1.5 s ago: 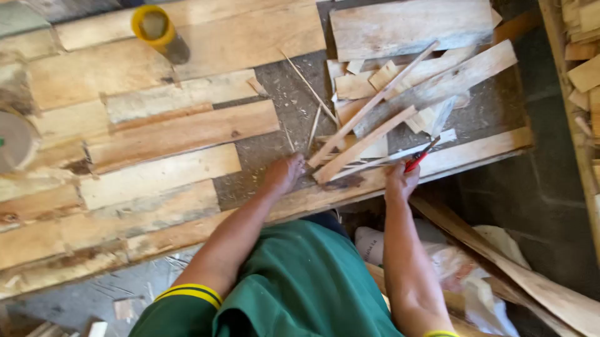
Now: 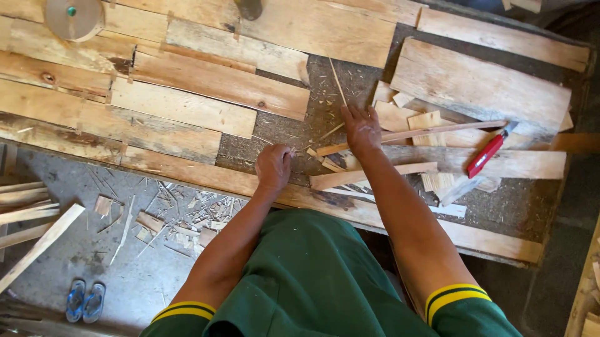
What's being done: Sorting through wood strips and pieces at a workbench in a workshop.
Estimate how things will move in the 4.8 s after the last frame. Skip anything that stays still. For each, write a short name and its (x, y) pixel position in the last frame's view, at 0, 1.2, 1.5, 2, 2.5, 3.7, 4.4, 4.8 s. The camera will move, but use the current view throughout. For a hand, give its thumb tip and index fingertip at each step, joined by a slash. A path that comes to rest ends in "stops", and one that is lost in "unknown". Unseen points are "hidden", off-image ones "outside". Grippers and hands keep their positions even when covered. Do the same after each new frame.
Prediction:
narrow orange wood strip: (374, 173) (374, 173) (374, 173) (374, 173) (374, 173) (371, 178) (400, 126) (409, 107)
thin wood splinters: (338, 84) (267, 118) (239, 146) (223, 168) (232, 164) hidden hidden hidden
small brown wood chip: (304, 73) (304, 73) (304, 73) (292, 76) (249, 164) hidden hidden hidden
left hand: (291, 153)/(288, 153) (278, 119)/(283, 129) (251, 138)/(260, 144) (229, 160)/(241, 168) (236, 153)/(249, 163) (204, 155)/(177, 153) (315, 166)/(318, 163) (317, 172)/(317, 167)
right hand: (352, 119)/(344, 103) (307, 137)/(287, 125) (283, 122)/(282, 118) (292, 83)/(298, 79) (253, 163)/(252, 162) (351, 164)/(346, 162) (395, 143)/(396, 128) (392, 205)/(381, 190)

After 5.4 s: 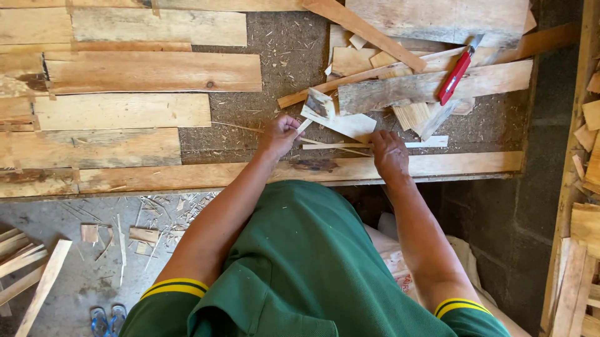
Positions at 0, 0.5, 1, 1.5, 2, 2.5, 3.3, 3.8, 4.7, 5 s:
thin white wood strip: (375, 144) (384, 139) (364, 143) (341, 147) (323, 123) (310, 119) (231, 154) (174, 217) (161, 211) (161, 211)
short thin wood stick: (304, 126) (297, 115) (277, 125) (271, 128) (232, 84) (190, 125) (182, 140) (132, 226) hidden hidden
short veneer piece with dark stain: (338, 117) (338, 117) (338, 117) (338, 117) (328, 94) (324, 85) stops
left hand: (297, 128)/(299, 125) (297, 114)/(291, 118) (255, 130)/(254, 125) (253, 126)/(253, 128) (242, 113)/(242, 113) (217, 140)/(222, 140) (198, 150)/(219, 139) (146, 217)/(155, 214) (177, 136)/(129, 142) (275, 138)/(251, 111)
right hand: (370, 149)/(372, 140) (374, 138)/(372, 132) (361, 140)/(355, 136) (330, 148)/(323, 146) (315, 122)/(301, 106) (306, 116)/(298, 104) (219, 171)/(206, 157) (249, 172)/(234, 160) (365, 102)/(368, 89) (393, 67)/(397, 49)

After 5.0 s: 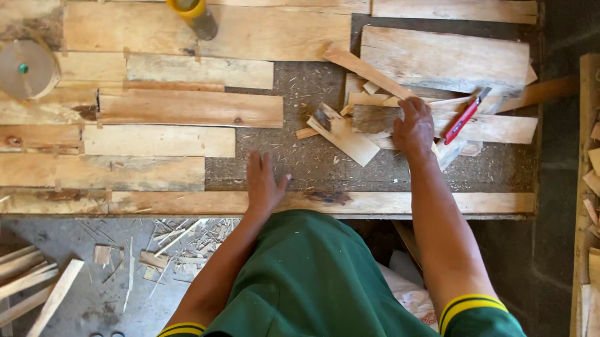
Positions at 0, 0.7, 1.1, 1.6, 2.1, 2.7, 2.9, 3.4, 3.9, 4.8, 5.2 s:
long pale veneer slat: (455, 9) (455, 9) (455, 9) (455, 9) (446, 12) outside outside (463, 14) (432, 19) (428, 36) (432, 34)
narrow orange wood strip: (370, 74) (370, 76) (364, 124) (370, 126) stops
left hand: (288, 177)/(267, 152) (298, 180)/(274, 149) (304, 176)/(276, 147) (302, 180)/(280, 150) (303, 178)/(283, 148) (307, 176)/(283, 150) stops
right hand: (398, 118)/(401, 102) (394, 96)/(396, 90) (393, 113)/(389, 99) (416, 33)/(414, 22) (412, 23)/(409, 8) (415, 13)/outside outside outside (475, 1)/outside (465, 33)/(478, 42) (460, 34)/(476, 41)

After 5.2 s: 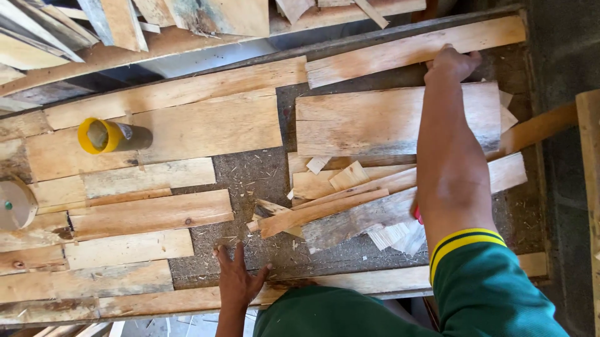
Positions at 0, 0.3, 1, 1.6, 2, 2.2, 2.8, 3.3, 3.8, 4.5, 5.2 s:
left hand: (270, 265)/(238, 241) (270, 265)/(238, 240) (271, 265)/(238, 241) (272, 266)/(237, 243) (274, 268)/(240, 242) (274, 268)/(239, 243) (273, 268)/(238, 243) (272, 269)/(238, 245) (274, 269)/(240, 242) (273, 272)/(240, 240) (259, 275)/(238, 240)
right hand: (448, 49)/(474, 50) (452, 52)/(474, 54) (445, 45)/(460, 47) (430, 44)/(452, 58) (367, 78)/(362, 48) (366, 77)/(362, 47) (373, 76)/(364, 50) (380, 69)/(369, 45) (380, 74)/(374, 44) (437, 182)/(456, 171) (421, 207)/(442, 198)

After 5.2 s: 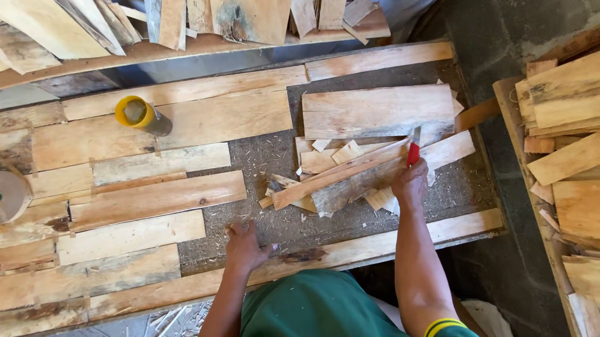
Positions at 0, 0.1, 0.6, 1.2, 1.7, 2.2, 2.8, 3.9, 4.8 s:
red utility knife: (413, 154) (416, 159) (370, 151) (321, 100) (318, 102) (314, 89) (313, 86) (318, 100) (331, 129)
left hand: (275, 248)/(250, 219) (272, 245)/(248, 219) (278, 149)/(273, 155) (300, 86)/(304, 77) (297, 89)/(307, 75) (296, 90)/(307, 77) (298, 91)/(307, 76) (299, 92)/(306, 76) (303, 87)/(308, 74)
right hand: (404, 168)/(418, 158) (405, 170)/(418, 163) (363, 159)/(363, 155) (329, 106)/(329, 83) (326, 105)/(326, 82) (321, 98)/(321, 74) (320, 92)/(316, 70) (323, 99)/(318, 81) (334, 125)/(335, 105)

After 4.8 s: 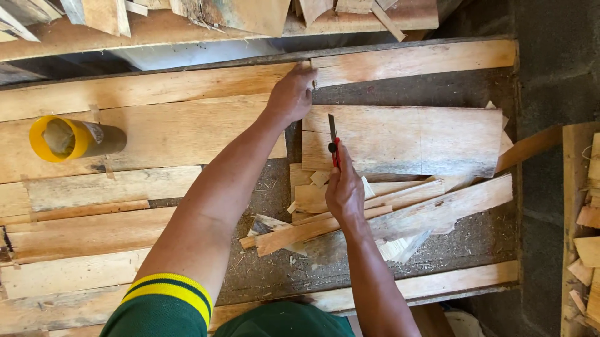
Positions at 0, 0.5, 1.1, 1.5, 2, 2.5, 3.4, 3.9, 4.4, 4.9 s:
red utility knife: (335, 147) (339, 150) (350, 149) (372, 170) (298, 229) (173, 325) (249, 237) (250, 223) (238, 198) (241, 196)
long pale veneer slat: (412, 62) (416, 62) (417, 60) (396, 63) (282, 159) (88, 322) (136, 233) (138, 226) (147, 211) (148, 210)
left hand: (305, 91)/(315, 71) (317, 102)/(320, 78) (325, 78)/(306, 61) (300, 83)/(281, 66) unknown
right hand: (337, 168)/(343, 141) (340, 169)/(348, 143) (343, 166)/(360, 145) (358, 162)/(365, 160) (305, 206)/(290, 206) (151, 336)/(168, 336) (257, 244)/(257, 230) (252, 236)/(251, 215) (250, 214)/(243, 187) (249, 211)/(245, 184)

